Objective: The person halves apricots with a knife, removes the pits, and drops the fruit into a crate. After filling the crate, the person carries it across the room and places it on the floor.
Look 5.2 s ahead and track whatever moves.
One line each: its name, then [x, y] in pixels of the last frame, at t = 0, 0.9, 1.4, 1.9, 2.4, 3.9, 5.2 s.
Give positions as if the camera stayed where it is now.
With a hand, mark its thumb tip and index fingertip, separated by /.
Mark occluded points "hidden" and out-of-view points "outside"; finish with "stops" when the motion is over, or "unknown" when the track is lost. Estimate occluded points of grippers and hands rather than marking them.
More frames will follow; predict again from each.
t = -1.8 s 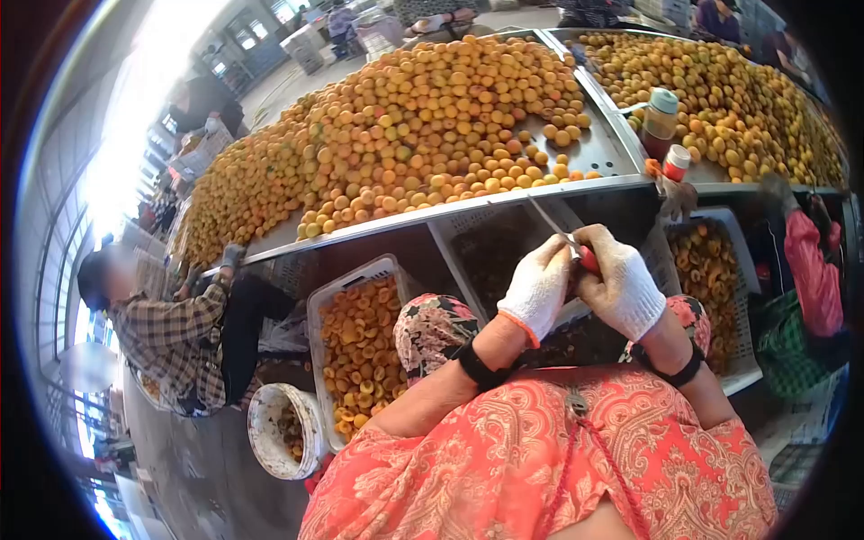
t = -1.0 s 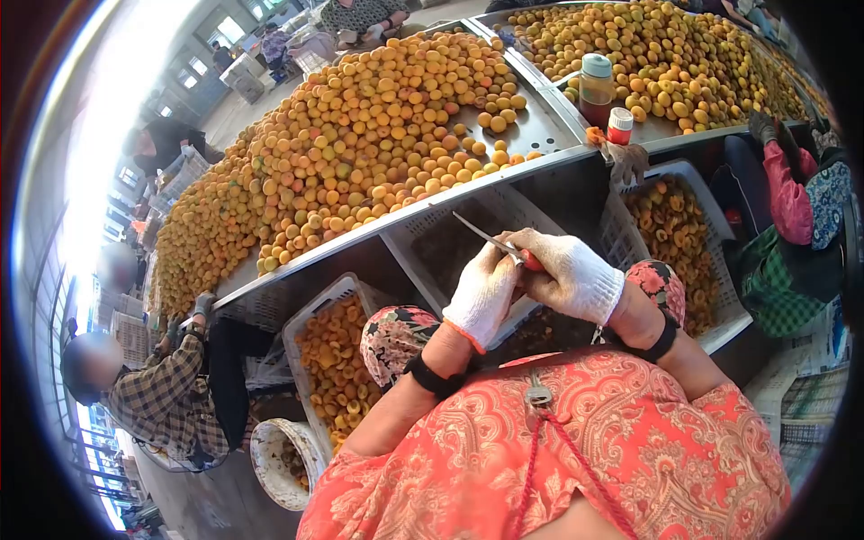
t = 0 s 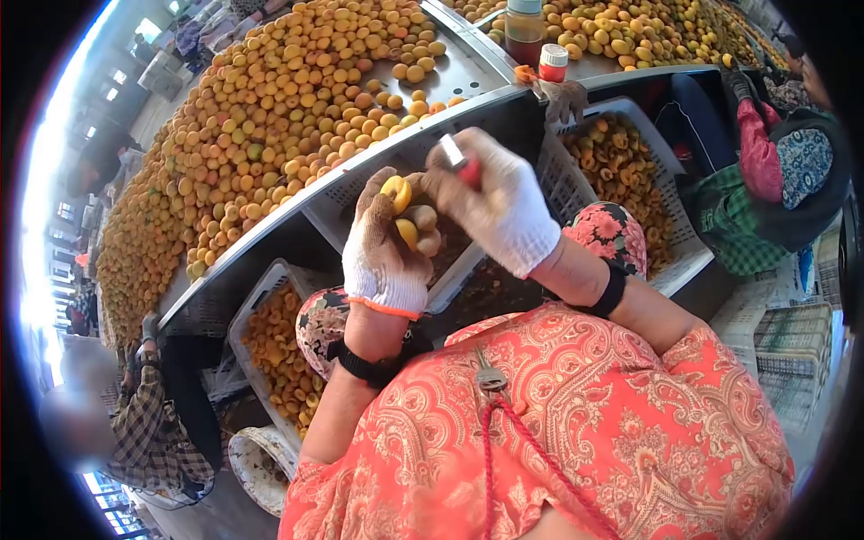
red-handled curved knife: [455, 154] [445, 173] [527, 116] [529, 161] [564, 167] [579, 134] [560, 177]
apricot: [401, 209] [423, 205] [411, 211] [413, 208] [409, 206] [412, 197] [415, 212]
left hand: [384, 194]/[390, 176] [436, 208]/[443, 183] [430, 218]/[434, 190] [442, 221]/[435, 184] [441, 213]/[432, 183] [416, 197]/[426, 175] [438, 230]/[431, 191]
right hand: [428, 186]/[435, 171] [429, 184]/[440, 193] [466, 144]/[478, 136] [446, 173]/[457, 167] [451, 159]/[450, 186] [500, 112]/[507, 185] [456, 168]/[455, 209]

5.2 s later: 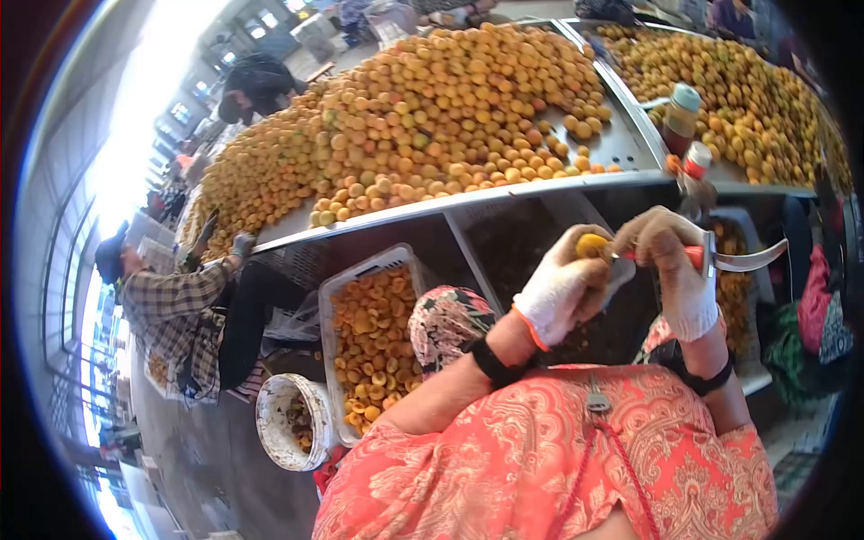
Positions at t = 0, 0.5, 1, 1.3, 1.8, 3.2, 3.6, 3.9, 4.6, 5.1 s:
red-handled curved knife: [709, 256] [717, 228] [730, 234] [715, 247] [708, 250] [677, 212] [681, 216] [687, 217] [590, 262] [603, 236]
apricot: [593, 248] [616, 263] [611, 258] [609, 260] [613, 272] [608, 279] [603, 274] [606, 260] [593, 271] [584, 279]
left hand: [607, 268]/[608, 238] [638, 280]/[638, 259] [618, 264]/[632, 246] [619, 278]/[630, 259] [625, 290]/[631, 271] [619, 298]/[605, 272] [620, 287]/[615, 261] [611, 271]/[612, 254] [575, 237]/[595, 263] [565, 234]/[593, 253]
right hand: [654, 228]/[638, 256] [695, 201]/[679, 252] [703, 199]/[684, 244] [678, 229]/[667, 215] [674, 224]/[667, 265] [652, 193]/[655, 241] [653, 193]/[658, 229] [658, 194]/[657, 226] [588, 276]/[583, 251] [587, 247]/[588, 250]

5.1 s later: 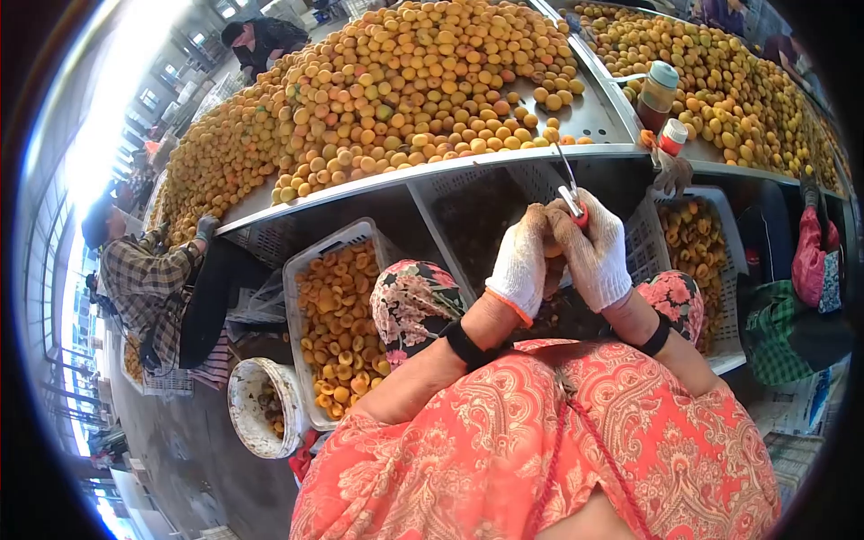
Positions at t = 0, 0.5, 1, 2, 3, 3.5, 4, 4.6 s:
red-handled curved knife: [572, 202] [605, 177] [569, 199] [550, 206] [547, 213] [568, 190] [565, 208] [575, 219]
apricot: [552, 248] [533, 244] [326, 247] hidden hidden hidden hidden hidden
apricot: hidden hidden hidden hidden [354, 111] [421, 102] [535, 164] [536, 178]
left hand: [531, 201]/[561, 221] [526, 206]/[546, 217] [316, 225]/[319, 227] [313, 138]/[310, 128] [365, 116]/[353, 109] [421, 105]/[424, 90] [537, 189]/[531, 143] [547, 194]/[535, 156]
right hand: [555, 214]/[556, 217] [584, 180]/[571, 191] [557, 209]/[560, 221] [544, 220]/[551, 220] [545, 224]/[553, 222] [564, 200]/[566, 206] [563, 224]/[568, 229] [568, 239]/[578, 243]

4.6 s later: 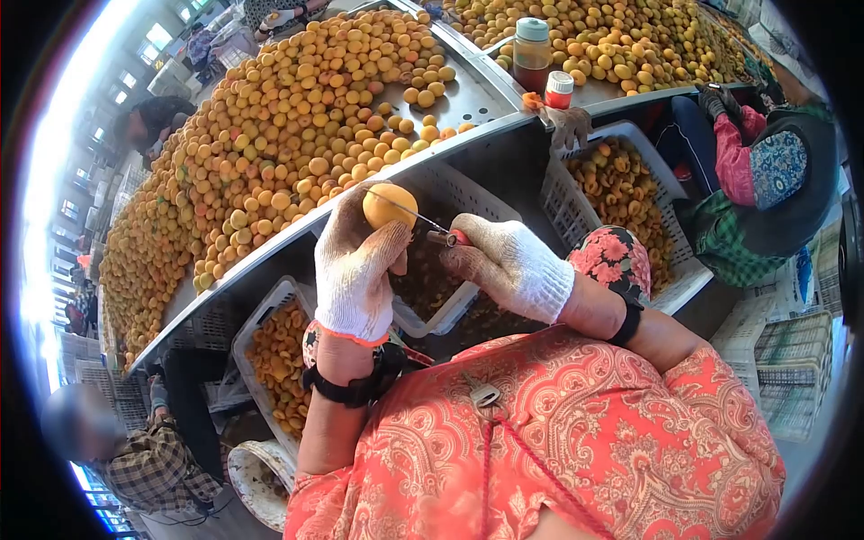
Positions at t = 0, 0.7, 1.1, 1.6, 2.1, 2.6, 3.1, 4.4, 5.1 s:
red-handled curved knife: [448, 235] [441, 231] [432, 233] [443, 226] [450, 233] [450, 164] [421, 183] [542, 137] [543, 165]
apricot: [390, 209] [396, 198] [395, 192] [408, 194] [394, 198] [434, 211] hidden [478, 209] [457, 233]
left hand: [402, 226]/[387, 183] [369, 191]/[400, 186] [366, 183]/[392, 183] [381, 185]/[407, 186] [367, 196]/[393, 191] [439, 220]/[432, 195] [410, 204]/[437, 206] [455, 185]/[502, 205] [425, 197]/[470, 212]
right hand: [445, 261]/[463, 256] [441, 254]/[454, 246] [435, 251]/[452, 245] [440, 246]/[457, 238] [443, 249]/[450, 236] [432, 189]/[425, 183] [411, 207]/[426, 202] [516, 157]/[514, 167] [489, 178]/[490, 183]

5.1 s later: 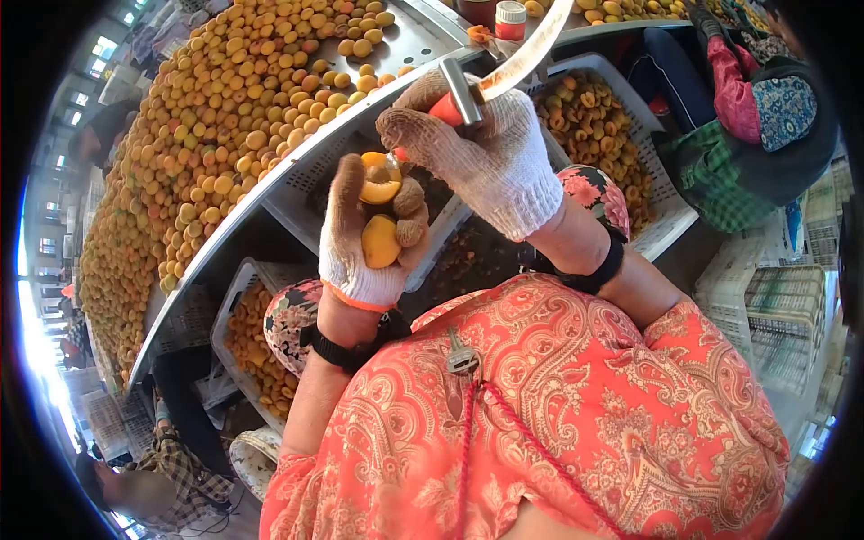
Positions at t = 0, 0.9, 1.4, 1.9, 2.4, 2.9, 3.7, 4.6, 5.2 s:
red-handled curved knife: [464, 97] [504, 104] [516, 79] [511, 78] [389, 165] [411, 140] [399, 175] [397, 175] [360, 180]
apricot: [379, 196] [395, 205] [419, 199] [407, 191] [388, 239] [246, 278] hidden hidden hidden
left hand: [336, 159]/[392, 168] [372, 164]/[415, 178] [435, 179]/[451, 184] [424, 178]/[441, 186] [354, 175]/[406, 205] [219, 258]/[246, 247] [244, 299]/[250, 299] [255, 142]/[254, 128] [295, 183]/[289, 142]
right hand: [387, 126]/[398, 130] [420, 115]/[422, 159] [481, 57]/[503, 115] [489, 59]/[498, 95] [379, 188]/[391, 179] [395, 164]/[401, 163] [386, 195]/[398, 189] [401, 188]/[411, 181] [369, 199]/[368, 193]

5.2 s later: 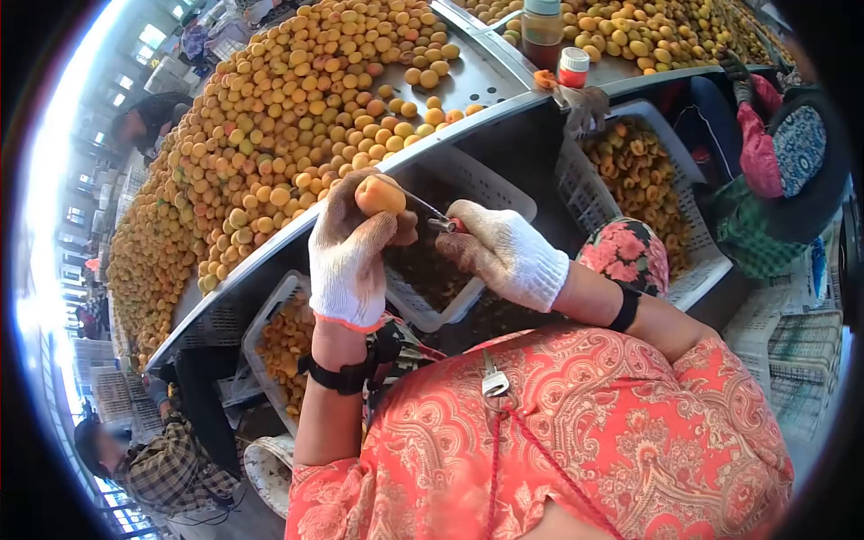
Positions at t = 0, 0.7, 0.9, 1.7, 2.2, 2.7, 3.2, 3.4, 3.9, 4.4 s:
red-handled curved knife: [448, 223] [454, 244] [452, 248] [446, 219] [452, 227] [457, 165] [453, 176] [442, 206] [451, 175] [424, 213]
apricot: [381, 197] [390, 211] [392, 213] [410, 186] [422, 205] [445, 211] hidden hidden hidden hidden
left hand: [389, 219]/[379, 174] [406, 231]/[380, 190] [408, 231]/[382, 189] [388, 188]/[418, 187] [395, 196]/[434, 196] [448, 218]/[452, 187] [418, 200]/[462, 181] [415, 209]/[464, 196] [426, 195]/[461, 185] [430, 220]/[462, 215]
right hand: [456, 242]/[454, 236] [449, 269]/[463, 255] [447, 270]/[463, 256] [447, 250]/[460, 234] [455, 246]/[465, 237] [444, 187]/[455, 175] [433, 197]/[452, 200] [430, 228]/[460, 220] [447, 191]/[458, 189] [424, 225]/[433, 218]

